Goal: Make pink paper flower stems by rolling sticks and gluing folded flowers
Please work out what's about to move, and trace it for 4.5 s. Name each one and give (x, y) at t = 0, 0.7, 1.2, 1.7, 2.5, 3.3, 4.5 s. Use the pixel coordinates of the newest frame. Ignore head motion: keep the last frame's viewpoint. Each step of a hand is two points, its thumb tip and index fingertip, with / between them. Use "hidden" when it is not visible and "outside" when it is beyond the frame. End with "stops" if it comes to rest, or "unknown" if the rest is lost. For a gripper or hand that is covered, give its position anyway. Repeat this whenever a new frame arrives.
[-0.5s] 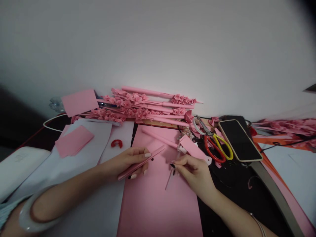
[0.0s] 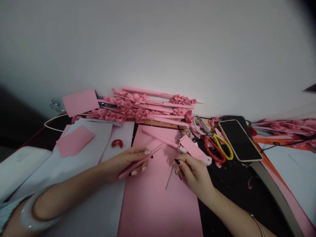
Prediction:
folded pink paper strip: (143, 161) (142, 161) (142, 161) (146, 169) (155, 171) (150, 165) (150, 166)
left hand: (151, 152)/(147, 159) (150, 151)/(149, 159) (150, 152)/(150, 158) (155, 161)/(150, 169) (154, 174)/(155, 182) (150, 167)/(151, 174) (151, 168)/(149, 175)
right hand: (180, 161)/(177, 168) (181, 162)/(188, 174) (176, 164)/(174, 153) (174, 168)/(170, 154) (168, 169)/(167, 178) (183, 158)/(181, 161) (178, 160)/(184, 170)

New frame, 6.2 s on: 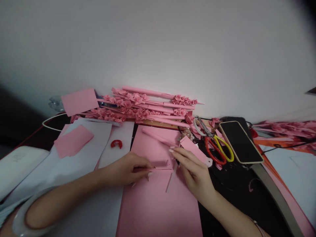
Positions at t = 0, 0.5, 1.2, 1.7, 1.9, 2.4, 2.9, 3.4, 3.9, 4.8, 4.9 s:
folded pink paper strip: (150, 170) (153, 174) (151, 173) (152, 174) (152, 174) (152, 176) (151, 165) (143, 170) (159, 165) (157, 169) (157, 165)
left hand: (151, 173)/(151, 178) (154, 176)/(149, 185) (154, 175)/(148, 185) (154, 178)/(149, 186) (154, 177)/(149, 186) (155, 178)/(149, 188) (154, 164)/(151, 175) (154, 161)/(155, 170) (149, 166)/(145, 173) (148, 171)/(144, 174) (149, 167)/(147, 168)
right hand: (183, 163)/(172, 154) (169, 177)/(165, 177) (186, 163)/(188, 177) (168, 176)/(170, 180) (170, 175)/(174, 181) (174, 169)/(180, 182) (183, 161)/(191, 176) (176, 169)/(173, 153) (176, 168)/(172, 168) (174, 173)/(168, 174) (174, 170)/(166, 166)

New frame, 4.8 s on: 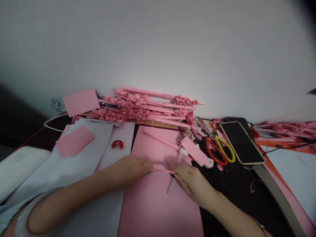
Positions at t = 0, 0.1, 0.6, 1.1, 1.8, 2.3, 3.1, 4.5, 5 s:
folded pink paper strip: (158, 169) (158, 165) (154, 156) (159, 168) (162, 170) (162, 169) (162, 171) (163, 176) (164, 178)
left hand: (149, 171)/(145, 174) (150, 167)/(148, 168) (160, 162)/(161, 157) (164, 173)/(169, 165) (161, 180)/(172, 173) (159, 175)/(168, 174) (162, 176)/(175, 165) (166, 168)/(167, 173) (166, 168)/(160, 179)
right hand: (175, 174)/(169, 174) (176, 171)/(167, 166) (173, 173)/(164, 158) (168, 175)/(161, 158) (164, 173)/(154, 157) (165, 171)/(157, 165) (165, 173)/(155, 155) (163, 179)/(173, 166) (163, 184)/(173, 166)

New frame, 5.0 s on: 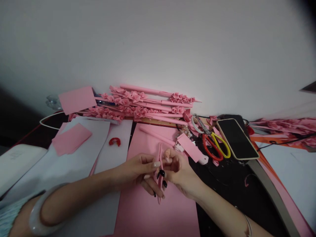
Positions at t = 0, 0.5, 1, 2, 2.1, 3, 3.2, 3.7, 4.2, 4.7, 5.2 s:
folded pink paper strip: (160, 172) (159, 169) (159, 171) (162, 174) (162, 175) (161, 172) (161, 172) (167, 156) (162, 154) (161, 163) (159, 168)
left hand: (162, 163)/(156, 174) (162, 161)/(159, 172) (160, 159)/(158, 176) (163, 166)/(159, 181) (163, 168)/(158, 183) (162, 167)/(162, 181) (162, 163)/(161, 180) (160, 168)/(168, 156) (148, 154)/(149, 157) (149, 165)/(152, 166) (148, 168)/(151, 174)
right hand: (159, 178)/(169, 161) (164, 168)/(164, 161) (164, 167)/(166, 168) (166, 165)/(166, 165) (166, 168)/(166, 167) (166, 166)/(166, 176) (166, 164)/(166, 175) (169, 159)/(168, 158) (177, 158)/(172, 155) (177, 165)/(169, 165) (170, 171)/(164, 173)

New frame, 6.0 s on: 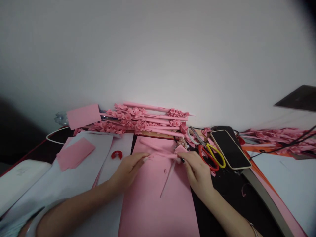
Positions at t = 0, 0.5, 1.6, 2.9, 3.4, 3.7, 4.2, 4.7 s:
folded pink paper strip: (160, 155) (142, 136) (148, 182) (145, 168) (144, 170) (148, 173) (148, 172) (148, 169)
rolled pink paper tube: (157, 148) (155, 147) (176, 158) (185, 175) (187, 156) (181, 157) stops
left hand: (146, 157)/(148, 163) (134, 145)/(139, 148) (155, 180)/(154, 182) (148, 167)/(155, 163) (151, 171)/(157, 165) (152, 173)/(157, 172) (153, 171)/(158, 170) (152, 169)/(158, 167)
right hand: (185, 161)/(175, 154) (163, 150)/(158, 149) (174, 164)/(169, 163) (180, 164)/(179, 161) (180, 159)/(176, 158) (176, 158)/(172, 162) (175, 157)/(170, 161) (175, 160)/(169, 160)

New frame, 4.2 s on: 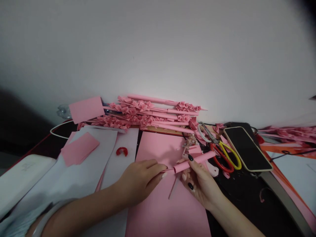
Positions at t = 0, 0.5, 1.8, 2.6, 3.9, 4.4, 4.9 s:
folded pink paper strip: (157, 173) (156, 170) (150, 177) (157, 172) (156, 165) (156, 167) (157, 171)
rolled pink paper tube: (196, 161) (197, 164) (196, 170) (201, 171) (186, 166) (186, 167) (193, 158)
left hand: (162, 173)/(167, 171) (161, 171)/(167, 168) (158, 176)/(163, 177) (161, 175)/(161, 173) (155, 164)/(154, 168) (151, 166)/(152, 172) (161, 172)/(160, 179)
right hand: (188, 159)/(181, 162) (188, 163)/(180, 162) (183, 164)/(174, 169) (183, 165)/(177, 165) (204, 154)/(198, 162) (203, 153)/(200, 164) (197, 162)/(197, 159)

